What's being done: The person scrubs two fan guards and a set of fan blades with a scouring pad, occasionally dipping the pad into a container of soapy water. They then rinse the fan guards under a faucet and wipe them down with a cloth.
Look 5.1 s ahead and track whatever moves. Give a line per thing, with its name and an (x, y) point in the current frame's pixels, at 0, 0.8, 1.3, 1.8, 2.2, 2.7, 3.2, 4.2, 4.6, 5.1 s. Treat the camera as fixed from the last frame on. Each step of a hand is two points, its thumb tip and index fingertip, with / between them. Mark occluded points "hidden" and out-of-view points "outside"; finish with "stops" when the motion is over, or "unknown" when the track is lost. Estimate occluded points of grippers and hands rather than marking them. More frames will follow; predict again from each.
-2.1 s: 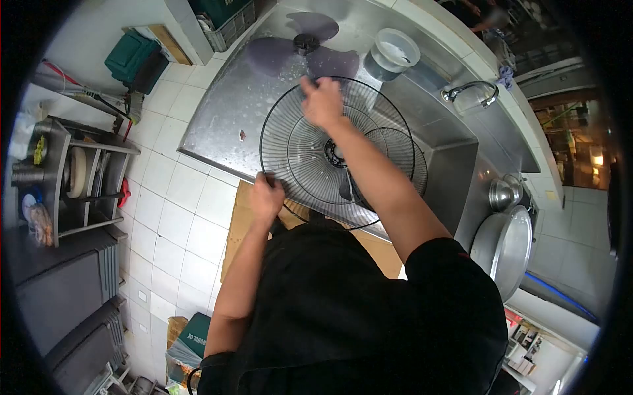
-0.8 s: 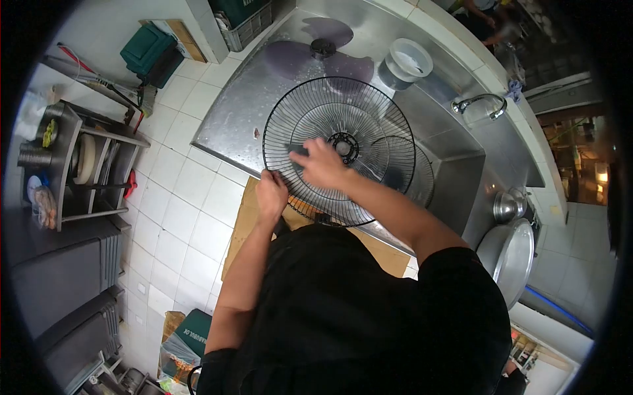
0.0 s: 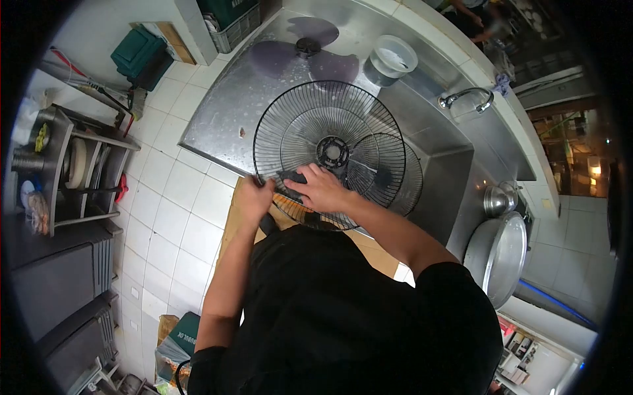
dark scouring pad: (293, 181) (289, 90) (249, 144) (258, 133) (261, 134) (266, 178) (285, 90) (311, 71) (285, 88) (275, 94)
left hand: (272, 177)/(257, 176) (263, 165)/(264, 164) (261, 162)/(262, 165) (261, 168)/(262, 169) (268, 180)/(266, 166) (234, 148)/(255, 148) (266, 184)/(259, 158) (258, 164)/(258, 162) (262, 169)/(261, 167) (262, 172)/(260, 170)
right hand: (306, 185)/(290, 172) (285, 103)/(280, 88) (258, 155)/(242, 150) (265, 149)/(250, 136) (264, 144)/(256, 124) (271, 190)/(262, 166) (274, 104)/(272, 85) (297, 84)/(301, 70) (285, 96)/(283, 79) (266, 111)/(262, 92)

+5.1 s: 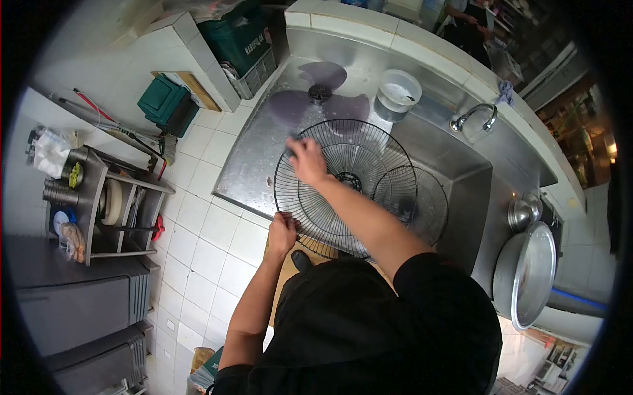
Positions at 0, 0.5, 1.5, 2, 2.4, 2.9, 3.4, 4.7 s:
dark scouring pad: (295, 144) (297, 136) (288, 165) (290, 168) (292, 167) (315, 139) (338, 137) (399, 82)
left hand: (291, 216)/(289, 214) (296, 223)/(293, 222) (292, 218)/(289, 214) (292, 217)/(289, 213) (293, 217)/(289, 213) (285, 216)/(281, 208) (281, 210)/(275, 203) (289, 219)/(275, 200)
right hand: (288, 161)/(282, 143) (305, 147)/(291, 132) (290, 179)/(281, 160) (291, 176)/(290, 154) (292, 180)/(286, 159) (320, 146)/(310, 140) (334, 144)/(332, 129) (401, 81)/(401, 73)

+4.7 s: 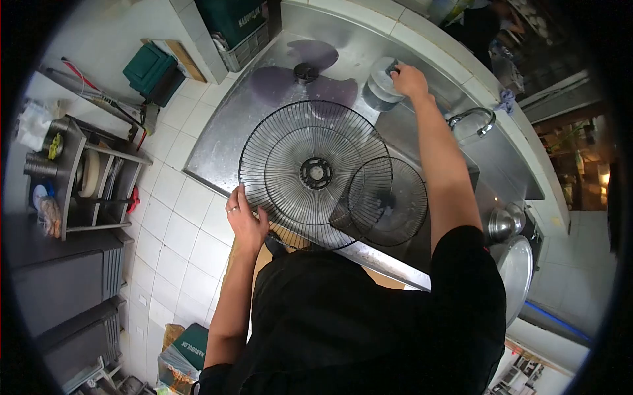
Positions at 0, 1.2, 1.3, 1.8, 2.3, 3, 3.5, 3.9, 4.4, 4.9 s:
black wire fan guard with open hub: (315, 175) (297, 118) (283, 112) (277, 123) (288, 107) (287, 103) (278, 109) (304, 103) (298, 119) (311, 130)
dark scouring pad: (393, 70) (292, 34) (348, 13) (269, 61) (359, 32) (264, 47) (288, 38) (269, 45) (360, 35) (372, 43)
left hand: (256, 204)/(242, 184) (236, 52)/(224, 92) (217, 51)/(212, 92) (233, 56)/(231, 78) (249, 39)/(245, 58) (237, 47)/(236, 72) (213, 67)/(218, 93) (213, 96)/(220, 123) (212, 111)/(216, 127) (229, 88)/(229, 120)
right hand: (394, 70)/(396, 62) (307, 71)/(286, 37) (352, 43)/(341, 13) (304, 79)/(269, 40) (365, 47)/(353, 17) (300, 54)/(263, 29) (324, 48)/(290, 17) (304, 49)/(269, 27) (371, 49)/(353, 23) (380, 60)/(375, 35)

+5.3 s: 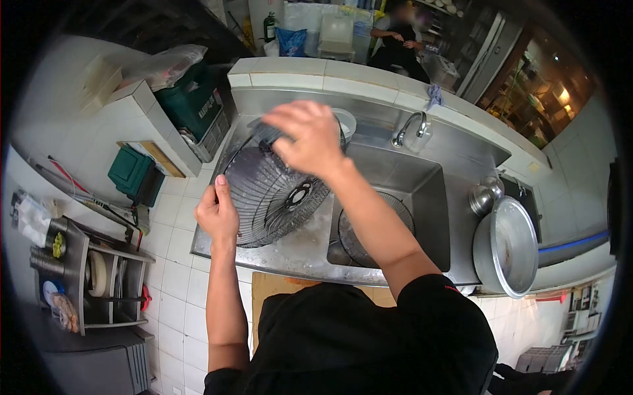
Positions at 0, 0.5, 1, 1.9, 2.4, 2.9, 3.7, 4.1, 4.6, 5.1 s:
black wire fan guard with open hub: (282, 186) (279, 183) (275, 179) (262, 188) (266, 186) (264, 187) (273, 188) (274, 191) (263, 180) (287, 168)
dark scouring pad: (265, 131) (294, 115) (290, 105) (269, 120) (241, 138) (236, 139) (231, 153) (339, 132) (354, 175) (361, 195)
left hand: (220, 174)/(225, 197) (215, 181)/(221, 201) (208, 191)/(217, 210) (206, 162)/(209, 185) (207, 160)/(209, 184) (199, 168)/(205, 191) (218, 157)/(220, 179) (221, 163)/(221, 187) (188, 175)/(196, 191) (221, 136)/(221, 160)
right hand: (284, 135)/(272, 116) (299, 122)/(290, 105) (298, 113)/(290, 100) (264, 120)/(273, 112) (233, 139)/(244, 125) (234, 139)/(241, 126) (234, 154)/(237, 138) (254, 123)/(258, 118) (371, 193)/(369, 197) (364, 239)/(377, 238)

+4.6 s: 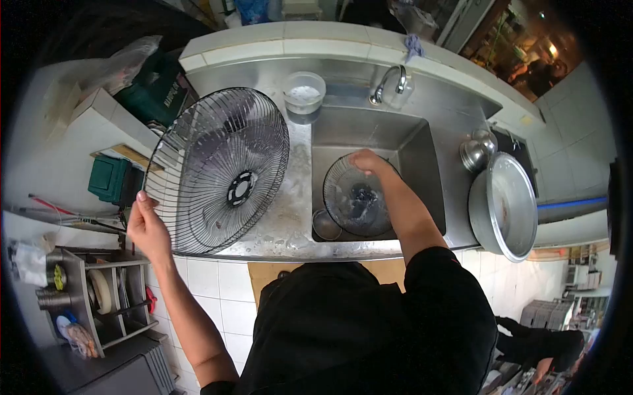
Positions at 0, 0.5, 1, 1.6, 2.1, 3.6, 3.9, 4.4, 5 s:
black wire fan guard with open hub: (222, 173) (248, 152) (250, 152) (247, 149) (243, 163) (227, 178) (235, 172) (236, 174) (229, 167)
dark scouring pad: (326, 146) (340, 162) (347, 171) (313, 145) (229, 90) (285, 90) (254, 93) (242, 97) (251, 141)
left hand: (140, 191)/(154, 203) (161, 142)/(169, 166) (165, 143)/(170, 171) (167, 149)/(173, 160) (183, 118)/(186, 133) (151, 174)/(162, 193) (159, 181)/(171, 203) (161, 185)/(174, 205) (154, 182)/(168, 203)
right hand: (351, 158)/(350, 163) (352, 205)/(365, 202) (346, 172)/(352, 173) (302, 88)/(300, 83) (257, 100)/(227, 88) (289, 100)/(278, 84) (266, 99)/(241, 87) (262, 98)/(240, 87) (265, 143)/(245, 134)

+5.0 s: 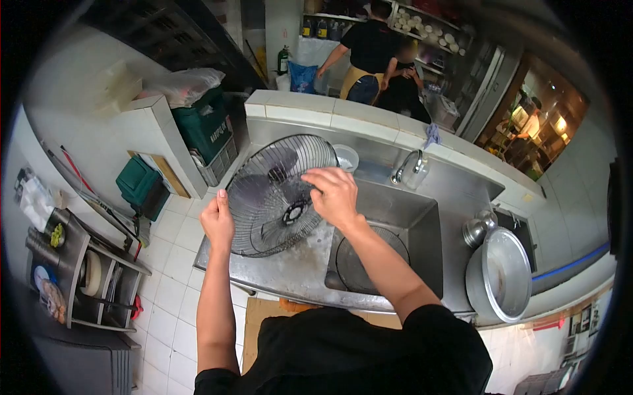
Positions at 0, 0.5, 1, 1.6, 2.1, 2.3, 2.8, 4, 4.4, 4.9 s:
black wire fan guard with open hub: (283, 197) (283, 198) (277, 195) (273, 199) (273, 199) (276, 198) (283, 195) (291, 196) (289, 200) (294, 206)
dark scouring pad: (308, 182) (302, 181) (277, 183) (282, 216) (273, 230) (266, 224) (259, 204) (263, 188) (322, 167) (320, 135)
left hand: (222, 186)/(223, 209) (223, 177)/(226, 201) (222, 175)/(226, 196) (218, 182)/(224, 199) (214, 180)/(219, 198) (221, 176)/(225, 195) (232, 177)/(238, 193) (241, 174)/(244, 193) (232, 181)/(236, 201) (244, 176)/(240, 190)
right hand: (316, 186)/(305, 175) (309, 191)/(299, 178) (291, 196)/(281, 176) (277, 225)/(271, 202) (275, 238)/(268, 215) (267, 234)/(259, 212) (272, 219)/(261, 200) (278, 203)/(268, 180) (321, 178)/(320, 154) (331, 143)/(316, 126)

